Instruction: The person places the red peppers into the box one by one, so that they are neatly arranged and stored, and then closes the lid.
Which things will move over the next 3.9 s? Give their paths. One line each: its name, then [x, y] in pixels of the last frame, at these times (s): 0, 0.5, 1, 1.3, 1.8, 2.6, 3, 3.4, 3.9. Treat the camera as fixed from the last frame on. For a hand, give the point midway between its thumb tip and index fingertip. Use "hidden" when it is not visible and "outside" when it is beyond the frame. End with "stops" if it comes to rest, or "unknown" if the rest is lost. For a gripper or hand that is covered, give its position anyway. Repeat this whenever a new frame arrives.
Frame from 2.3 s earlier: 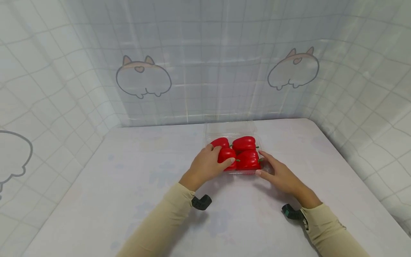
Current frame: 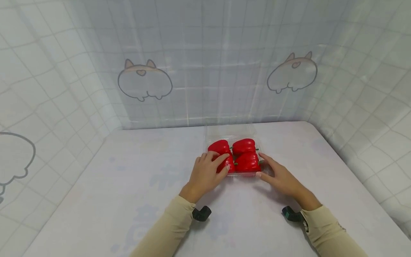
left hand: [222, 164] [222, 164] [221, 163] [221, 161] [201, 140] [200, 132] [201, 133] [204, 133] [202, 126]

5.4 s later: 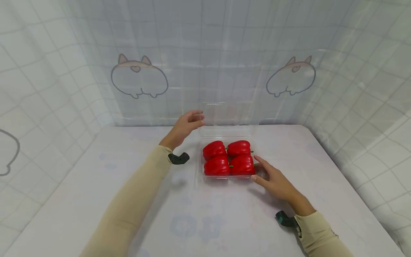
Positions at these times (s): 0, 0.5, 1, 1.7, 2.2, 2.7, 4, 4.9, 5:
clear plastic hinged box lid: [229, 119] [231, 131] [230, 146] [231, 153] stops
left hand: [199, 117] [198, 131] [197, 153] [197, 164] stops
right hand: [247, 168] [247, 167] [250, 167] [258, 163] stops

